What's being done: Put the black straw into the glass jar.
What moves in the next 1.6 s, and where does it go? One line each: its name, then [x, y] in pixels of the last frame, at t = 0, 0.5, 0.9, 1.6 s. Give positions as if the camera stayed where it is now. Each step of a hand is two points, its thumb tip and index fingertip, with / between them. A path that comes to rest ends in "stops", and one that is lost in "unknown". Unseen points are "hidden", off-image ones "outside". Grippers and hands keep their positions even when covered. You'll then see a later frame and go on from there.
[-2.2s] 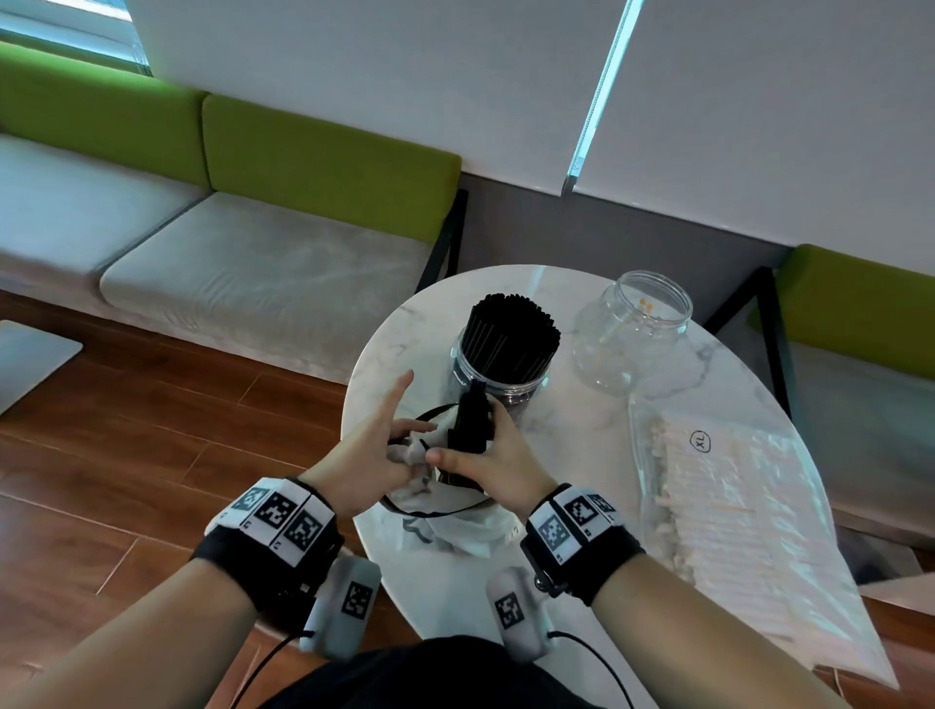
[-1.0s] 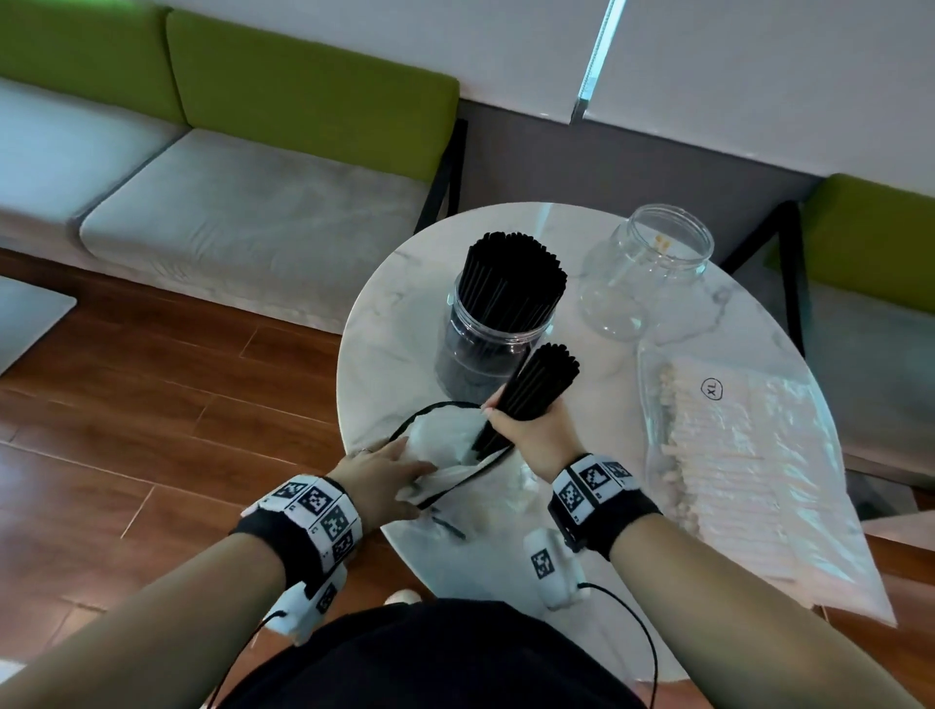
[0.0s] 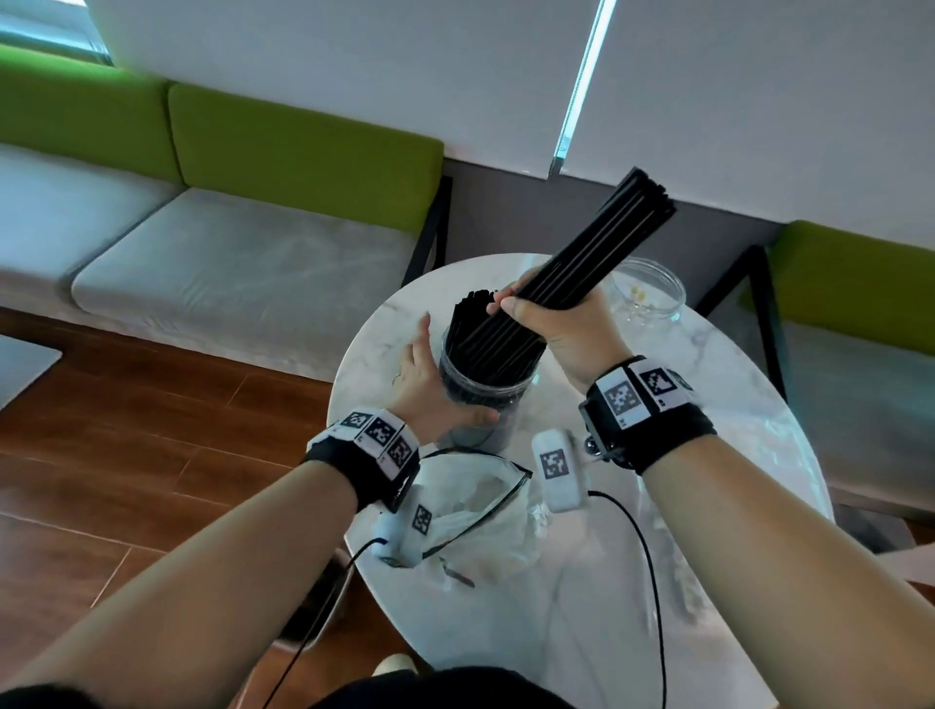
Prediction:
bundle of black straws: [567, 278] [523, 290] [513, 331] [507, 327]
left hand: [496, 412]/[420, 316] [517, 397]/[448, 309] [470, 272]/[489, 296] [507, 313]/[482, 290]
right hand: [506, 307]/[514, 298] [467, 336]/[489, 303] [473, 378]/[535, 308] [472, 364]/[546, 282]

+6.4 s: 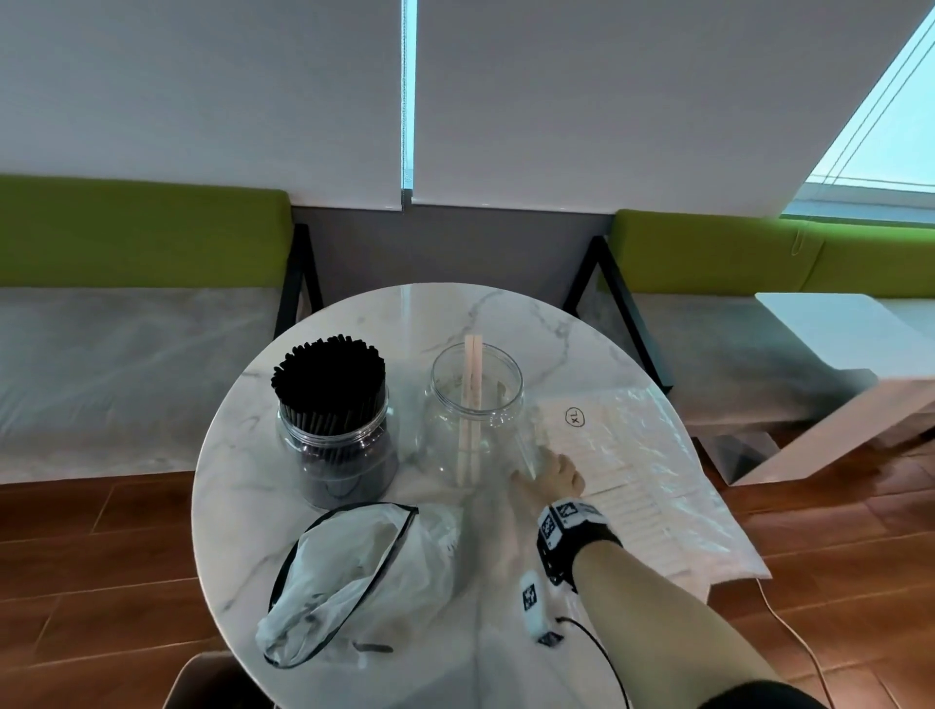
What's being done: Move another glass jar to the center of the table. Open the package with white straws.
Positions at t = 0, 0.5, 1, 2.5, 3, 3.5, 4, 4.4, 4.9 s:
clear zip bag for white straws: hidden hidden hidden [641, 547] [579, 532] [595, 508] [631, 465] [611, 397] [603, 413]
bundle of white straws: hidden hidden hidden [647, 568] [583, 547] [598, 523] [633, 477] [612, 409] [608, 413]

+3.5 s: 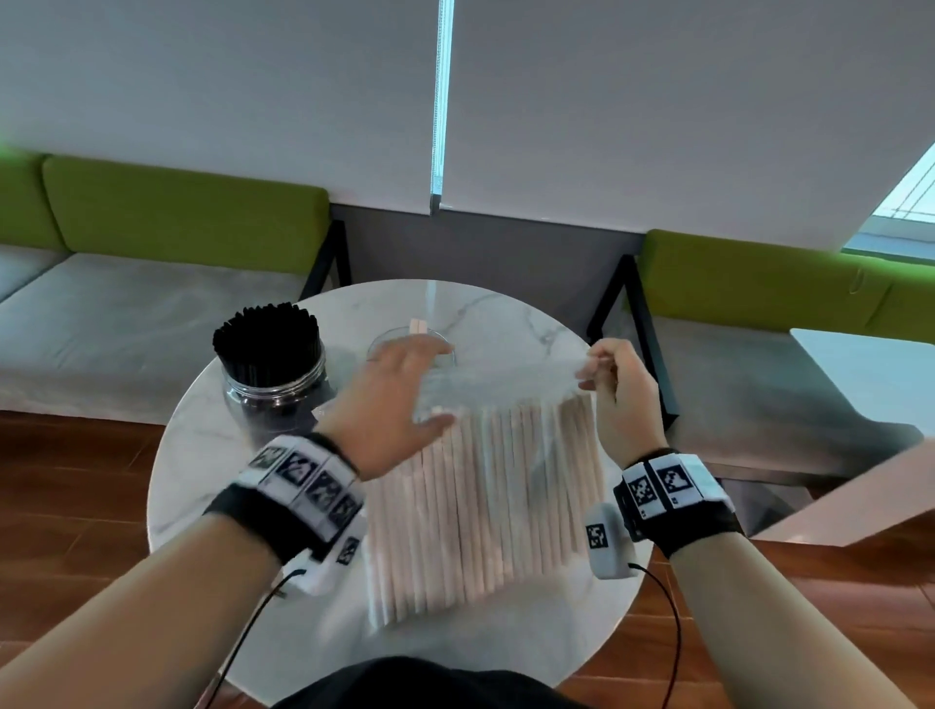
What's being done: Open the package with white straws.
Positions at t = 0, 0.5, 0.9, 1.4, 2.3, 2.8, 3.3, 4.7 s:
clear zip bag for white straws: [479, 490] [511, 450] [514, 385] [510, 402] [517, 415] [518, 412] [522, 414] [494, 427]
bundle of white straws: [479, 504] [510, 462] [513, 397] [514, 402] [517, 430] [514, 456] [511, 467] hidden
left hand: [449, 415]/[443, 341] [500, 406]/[484, 395] [471, 381]/[468, 371] [449, 400]/[450, 389] [447, 392]/[456, 365] [442, 370]/[453, 369] [434, 354]/[447, 346] [418, 389]/[399, 370]
right hand: [603, 366]/[586, 358] [607, 321]/[617, 293] [593, 381]/[590, 387] [584, 387]/[597, 374] [620, 377]/[613, 368] [621, 360]/[621, 359] [642, 350]/[632, 352] [543, 438]/[553, 432]

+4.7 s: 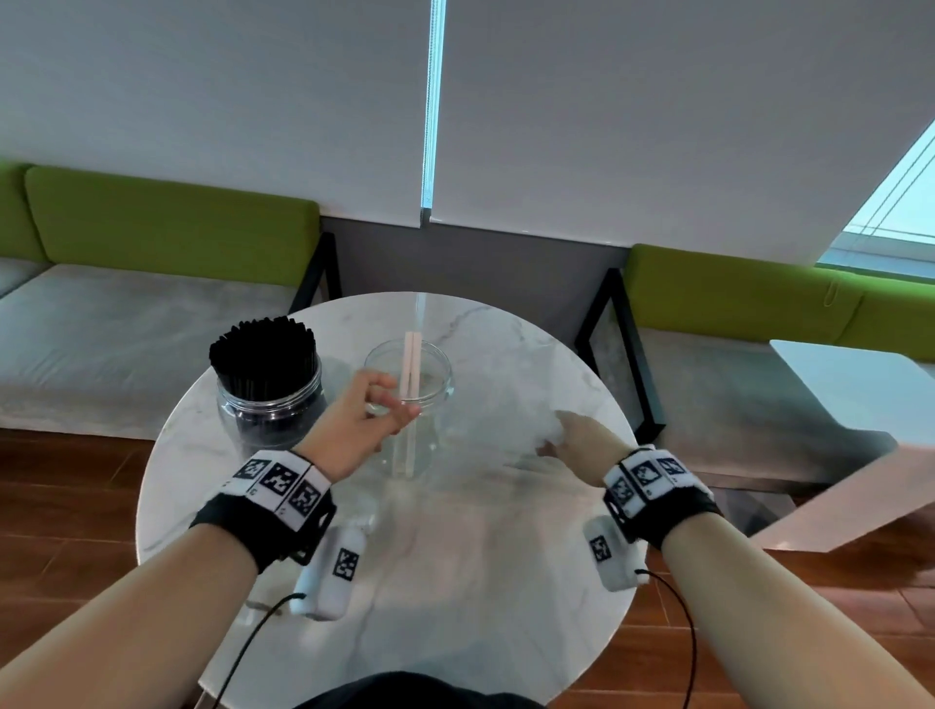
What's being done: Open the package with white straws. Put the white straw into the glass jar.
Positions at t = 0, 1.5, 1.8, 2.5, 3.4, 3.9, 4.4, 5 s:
clear zip bag for white straws: [489, 439] [315, 451] [314, 448] [325, 458] [273, 483] [247, 493] [227, 493] [230, 499]
left hand: [417, 402]/[398, 384] [244, 488]/[228, 448] [231, 479]/[236, 434] [269, 426]/[286, 356] [270, 463]/[278, 386] [203, 403]/[210, 391] [207, 409]/[208, 394] [193, 399]/[195, 422]

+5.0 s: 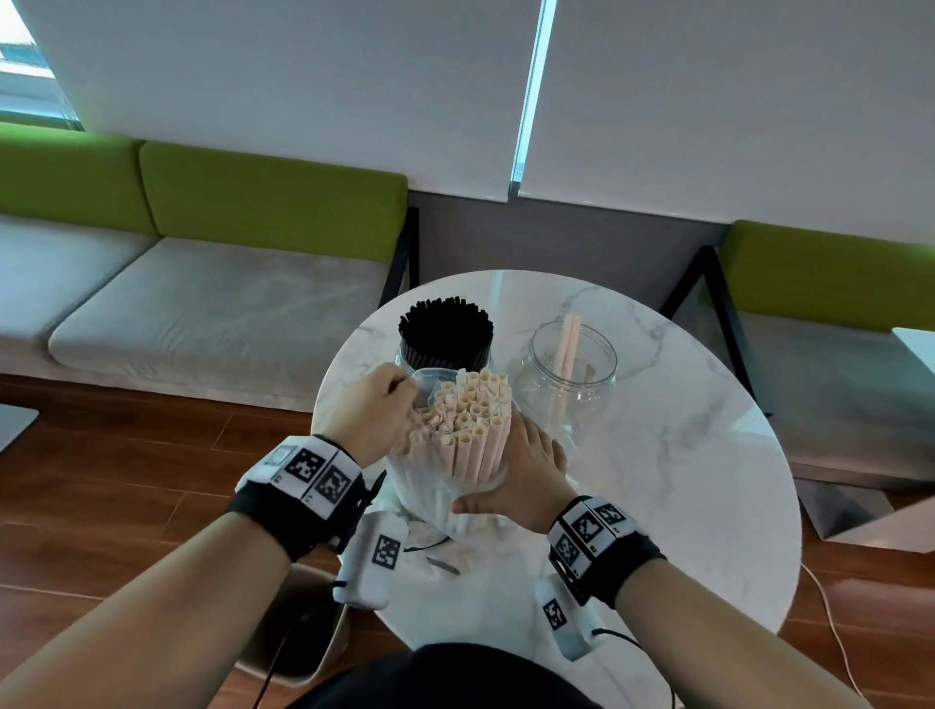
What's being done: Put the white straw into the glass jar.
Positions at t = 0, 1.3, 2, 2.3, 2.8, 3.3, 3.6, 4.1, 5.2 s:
clear zip bag for white straws: [446, 475] [445, 473] [445, 466] [444, 461] [446, 474] [459, 491] [472, 498] [468, 494] [506, 509]
bundle of white straws: [465, 431] [457, 424] [463, 425] [466, 423] [464, 427] [474, 434] [475, 436] [468, 430] [491, 440]
left hand: [413, 379]/[413, 401] [421, 420]/[415, 364] [400, 387]/[408, 399] [418, 392]/[432, 379] [448, 491]/[425, 407] [455, 494]/[424, 420] [473, 493]/[450, 404] [464, 471]/[462, 414] [532, 422]/[514, 373]
right hand: [449, 507]/[506, 393] [448, 498]/[499, 396] [451, 500]/[502, 397] [454, 498]/[501, 402] [452, 505]/[496, 415] [469, 503]/[500, 428] [468, 519]/[486, 436] [474, 502]/[483, 447] [479, 515]/[501, 434]

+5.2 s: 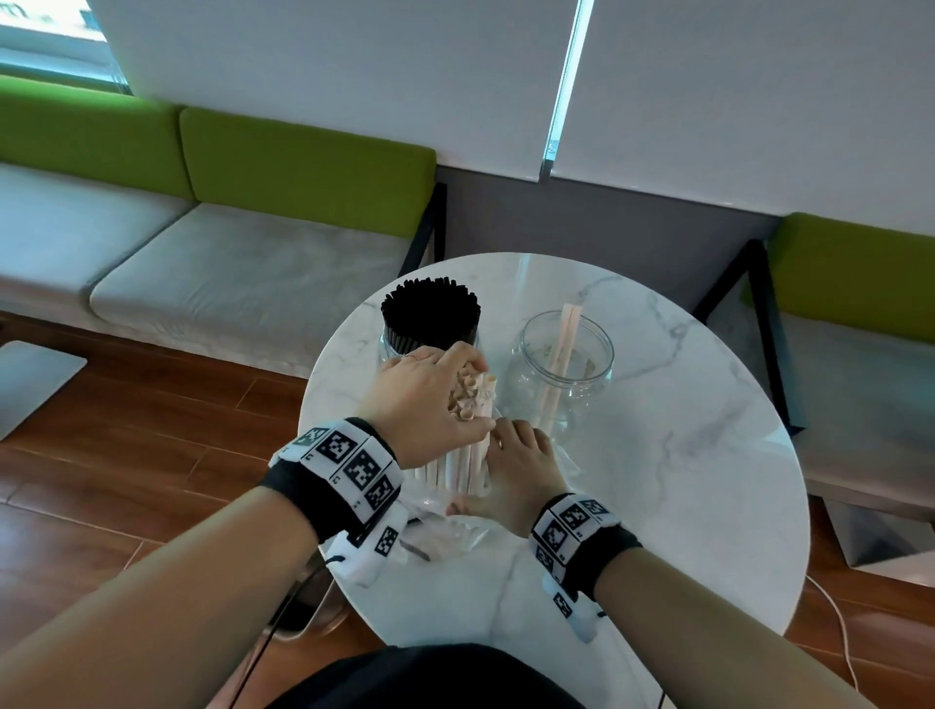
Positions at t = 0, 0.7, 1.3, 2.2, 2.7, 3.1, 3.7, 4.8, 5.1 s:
clear zip bag for white straws: [453, 504] [467, 506] [466, 509] [480, 513] [474, 507] stops
bundle of white straws: [453, 431] [454, 436] [457, 445] [471, 443] [454, 444] [455, 444] [456, 445] [458, 428] [460, 431]
single white straw: hidden hidden hidden hidden [567, 427] [567, 427] [586, 433] hidden hidden
left hand: [497, 416]/[487, 363] [481, 410]/[486, 378] [482, 417]/[485, 383] [505, 420]/[505, 386] [488, 421]/[485, 390] [488, 427]/[489, 392] [488, 431]/[488, 393] [483, 422]/[485, 360] [477, 418]/[474, 380]
right hand: [445, 504]/[482, 424] [500, 503]/[492, 485] [493, 523]/[486, 454] [500, 541]/[487, 472] [502, 516]/[490, 465] [547, 415]/[525, 436] [557, 444]/[578, 451] [448, 453]/[478, 387] [461, 442]/[474, 411]

